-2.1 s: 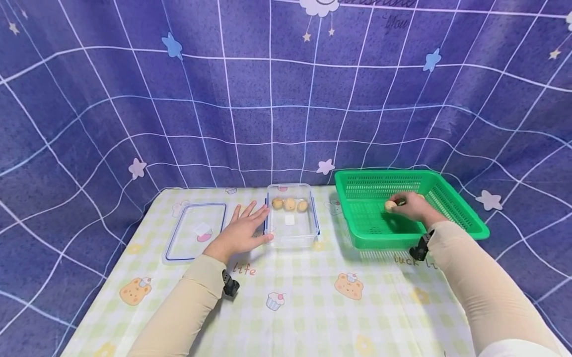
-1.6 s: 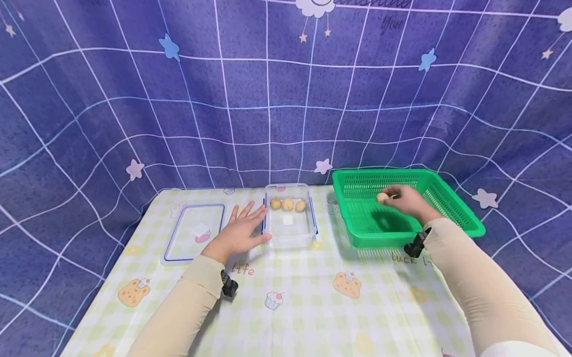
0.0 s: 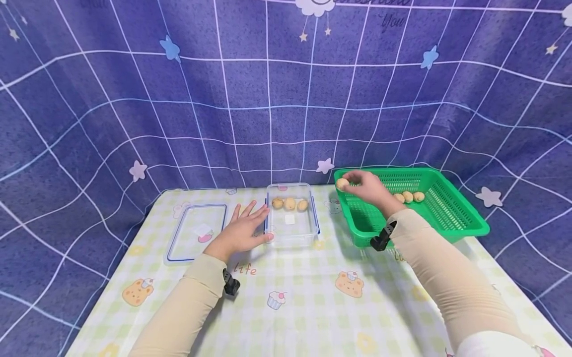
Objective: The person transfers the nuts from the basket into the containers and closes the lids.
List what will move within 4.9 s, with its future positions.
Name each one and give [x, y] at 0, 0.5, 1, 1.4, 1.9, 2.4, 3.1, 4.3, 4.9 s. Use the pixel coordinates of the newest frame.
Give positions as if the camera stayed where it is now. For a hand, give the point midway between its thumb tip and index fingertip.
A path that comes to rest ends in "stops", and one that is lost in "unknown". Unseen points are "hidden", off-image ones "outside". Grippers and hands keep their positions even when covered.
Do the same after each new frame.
tan walnut: [342, 184] [326, 183] [308, 185] [295, 188] [285, 191] [281, 195] [291, 212] stops
right hand: [336, 183] [319, 183] [301, 185] [288, 188] [280, 191] [275, 194] [283, 182] [377, 165] [389, 172]

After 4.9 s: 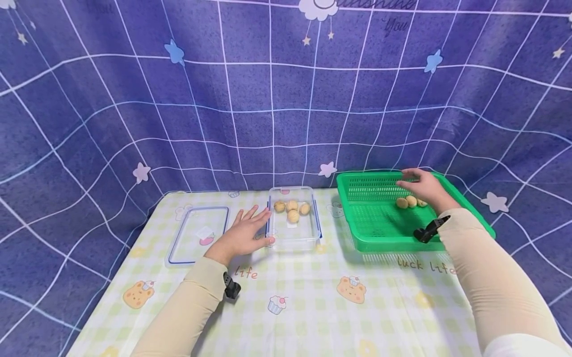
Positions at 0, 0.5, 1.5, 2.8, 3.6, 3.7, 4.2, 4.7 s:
tan walnut: [402, 203] [402, 203] [402, 203] [402, 203] [401, 200] [401, 199] [400, 195] [394, 188]
right hand: [392, 176] [400, 183] [400, 184] [397, 191] [397, 202] [397, 202] [395, 196] [389, 189]

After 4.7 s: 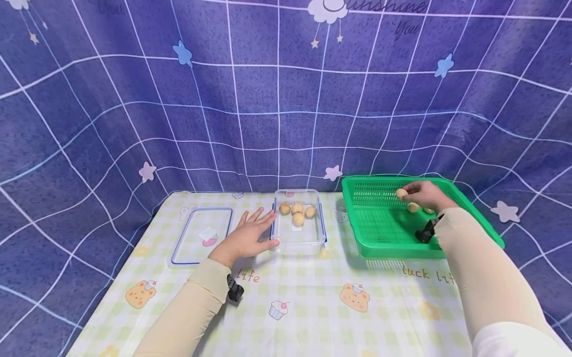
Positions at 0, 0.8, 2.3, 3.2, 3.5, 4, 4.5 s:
tan walnut: [401, 193] [387, 185] [344, 181] [319, 186] [310, 188] [302, 195] [295, 200]
right hand: [395, 194] [380, 186] [338, 183] [313, 187] [304, 190] [295, 197] [289, 201]

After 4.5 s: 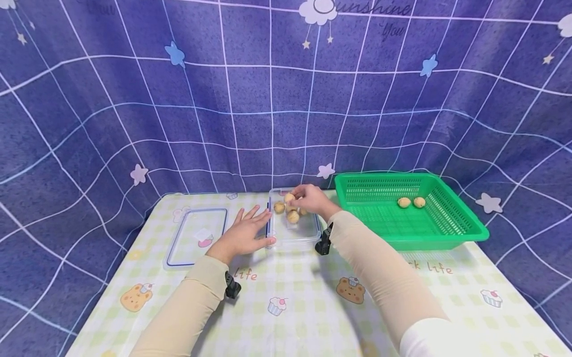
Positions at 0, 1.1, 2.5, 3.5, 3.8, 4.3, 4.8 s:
tan walnut: [290, 198] [282, 217] stops
right hand: [284, 199] [320, 174] [392, 185] [397, 202] [397, 203] unknown

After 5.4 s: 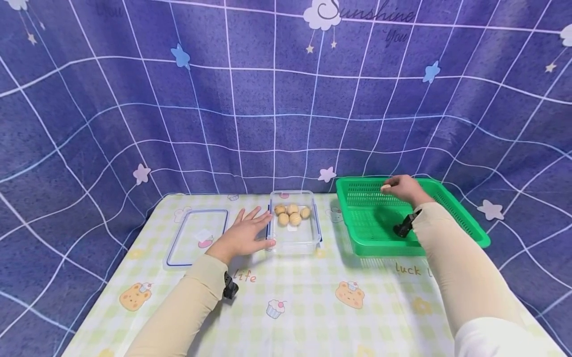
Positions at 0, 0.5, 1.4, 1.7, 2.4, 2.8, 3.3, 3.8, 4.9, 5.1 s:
tan walnut: [386, 188] [375, 185] [350, 183] [343, 184] [325, 189] [316, 192] [302, 225] stops
right hand: [376, 187] [365, 183] [341, 182] [333, 183] [315, 188] [306, 191] [303, 190] [329, 179] [399, 183] [404, 188]

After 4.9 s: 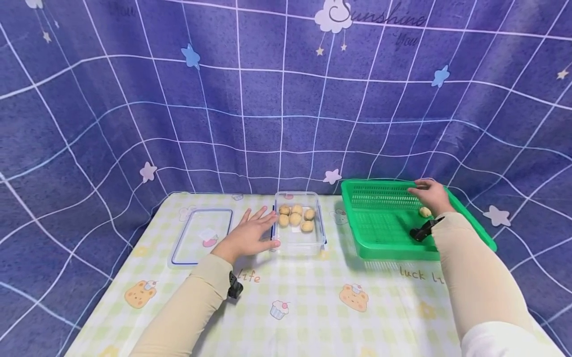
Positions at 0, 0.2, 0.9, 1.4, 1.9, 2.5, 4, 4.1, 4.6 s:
tan walnut: [425, 211] [425, 211] [425, 211] [420, 213] [418, 216] [413, 206] [372, 186] [370, 185] [355, 186]
right hand: [405, 186] [410, 191] [415, 206] [412, 213] [411, 215] [405, 206] [362, 185] [360, 184] [345, 184]

